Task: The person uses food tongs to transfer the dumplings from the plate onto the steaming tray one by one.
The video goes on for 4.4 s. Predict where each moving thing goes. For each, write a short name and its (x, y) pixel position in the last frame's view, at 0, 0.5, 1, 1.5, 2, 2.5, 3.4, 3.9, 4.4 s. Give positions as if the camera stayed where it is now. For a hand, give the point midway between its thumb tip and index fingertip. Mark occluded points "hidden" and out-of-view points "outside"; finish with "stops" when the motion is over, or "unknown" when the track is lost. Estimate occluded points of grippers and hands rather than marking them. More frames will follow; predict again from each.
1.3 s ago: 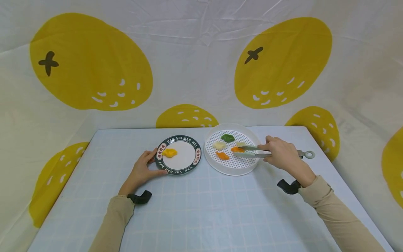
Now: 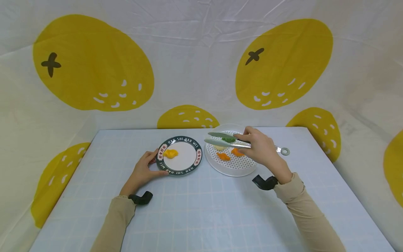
metal tongs with green tips: (239, 143) (213, 142) (200, 146) (194, 152) (194, 153) (193, 153) (205, 148) (223, 147) (248, 147)
yellow dumpling: (171, 153) (171, 153) (171, 153) (171, 153) (171, 153) (171, 152) (180, 145) (197, 142) (219, 142)
right hand: (236, 145) (211, 144) (195, 148) (191, 154) (190, 156) (188, 155) (200, 150) (218, 149) (243, 150)

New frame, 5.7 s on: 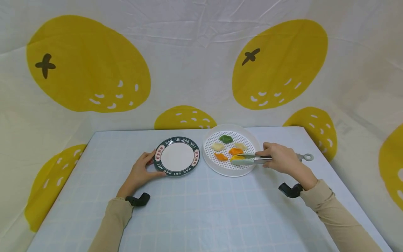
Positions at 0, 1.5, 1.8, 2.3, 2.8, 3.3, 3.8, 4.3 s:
metal tongs with green tips: (266, 159) (254, 149) (239, 150) (208, 159) (199, 172) (198, 181) (198, 183) hidden
right hand: (260, 163) (248, 150) (234, 150) (207, 160) (197, 172) (195, 181) (195, 184) unknown

